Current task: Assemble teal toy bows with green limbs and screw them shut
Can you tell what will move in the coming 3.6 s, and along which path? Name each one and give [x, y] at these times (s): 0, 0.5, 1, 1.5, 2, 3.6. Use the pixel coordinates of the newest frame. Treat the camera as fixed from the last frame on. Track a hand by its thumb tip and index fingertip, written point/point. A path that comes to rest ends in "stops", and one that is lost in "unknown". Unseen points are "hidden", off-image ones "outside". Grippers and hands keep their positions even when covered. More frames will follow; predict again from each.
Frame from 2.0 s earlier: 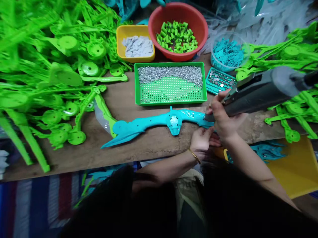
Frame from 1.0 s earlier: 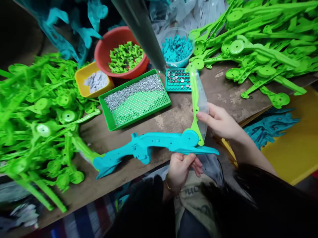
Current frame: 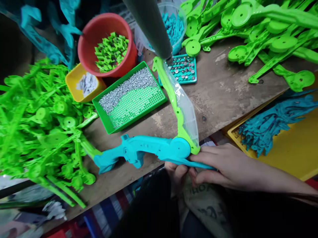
teal toy bow with green limbs: [132, 150] [140, 148] [140, 147] [143, 145] [146, 144] [140, 144]
grey electric screwdriver: [152, 23] [152, 23] [152, 23] outside [144, 38] [224, 141]
right hand: [198, 183]/[190, 167] [211, 151]/[207, 148] [193, 121]/[196, 107] [71, 84]/[49, 32] [115, 65]/[121, 55] [175, 155]/[171, 125]

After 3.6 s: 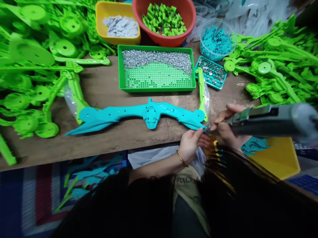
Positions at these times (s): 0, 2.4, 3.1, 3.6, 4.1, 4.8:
teal toy bow with green limbs: [151, 114] [150, 117] [151, 119] [150, 116] [150, 115] [148, 123]
grey electric screwdriver: [268, 122] [254, 87] [222, 36] [285, 108] [246, 74] [214, 47]
left hand: [206, 127]/[206, 136] [200, 134]/[191, 112] [200, 137]/[191, 112] [204, 132]/[201, 110] [204, 129]/[201, 110] [199, 142]/[202, 118]
right hand: [219, 125]/[225, 103] [203, 97]/[211, 80] [190, 37]/[193, 32] [237, 109]/[257, 90] unknown

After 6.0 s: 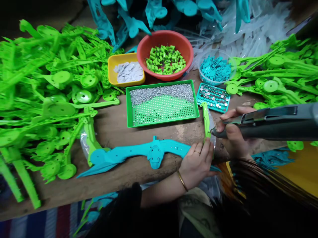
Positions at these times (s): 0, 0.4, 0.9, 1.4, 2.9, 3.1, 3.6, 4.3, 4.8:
teal toy bow with green limbs: [156, 153] [156, 153] [155, 152] [154, 151] [158, 156] [158, 154] [157, 152] [159, 160] [153, 160]
grey electric screwdriver: [252, 97] [239, 92] [226, 87] [288, 73] [273, 91] [273, 87] [261, 87] [256, 29] [256, 29]
left hand: [220, 174]/[212, 143] [221, 167]/[213, 144] [215, 150]/[212, 132] [214, 138]/[211, 116] [218, 136]/[215, 133] [218, 137]/[215, 135] [217, 136]/[213, 134] [234, 144]/[231, 146] [212, 178]/[201, 161]

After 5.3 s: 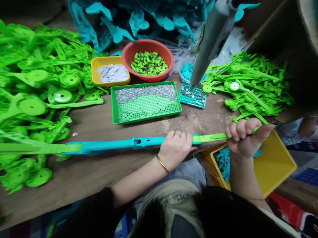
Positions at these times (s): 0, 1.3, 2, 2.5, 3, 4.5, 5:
teal toy bow with green limbs: [140, 142] [186, 145] [189, 172] [188, 165] [192, 161] [202, 137] hidden
left hand: [200, 147]/[186, 141] [36, 150]/[59, 143] [110, 181]/[101, 173] [83, 193]/[78, 179] [67, 176]/[63, 165] [115, 179]/[125, 159] [28, 223]/[95, 156]
right hand: [273, 124]/[248, 133] [165, 180]/[159, 172] [112, 177]/[106, 176] [98, 185]/[94, 177] [136, 167]/[139, 156] [134, 186]/[109, 165] unknown

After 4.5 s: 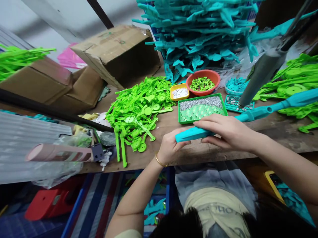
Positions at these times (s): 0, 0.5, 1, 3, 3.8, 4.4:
teal toy bow with green limbs: [253, 114] [268, 91] [251, 107] hidden [210, 119] [202, 109]
left hand: [189, 140]/[190, 135] [175, 132]/[187, 121] [196, 128]/[188, 118] [182, 137]/[177, 127] [272, 117]/[261, 97] [244, 99]/[242, 92]
right hand: [204, 141]/[194, 124] [197, 107]/[184, 96] [198, 116]/[200, 123] unknown

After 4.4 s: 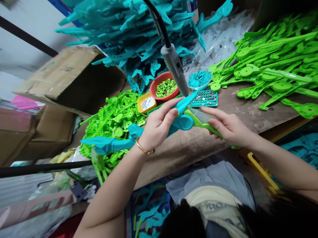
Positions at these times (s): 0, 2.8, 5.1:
teal toy bow with green limbs: [138, 134] [186, 129] [104, 194]
left hand: [178, 109]/[182, 99] [141, 154]/[136, 151] [102, 198]/[93, 196]
right hand: [207, 123]/[198, 109] [193, 129]/[182, 119] [144, 107]/[146, 102]

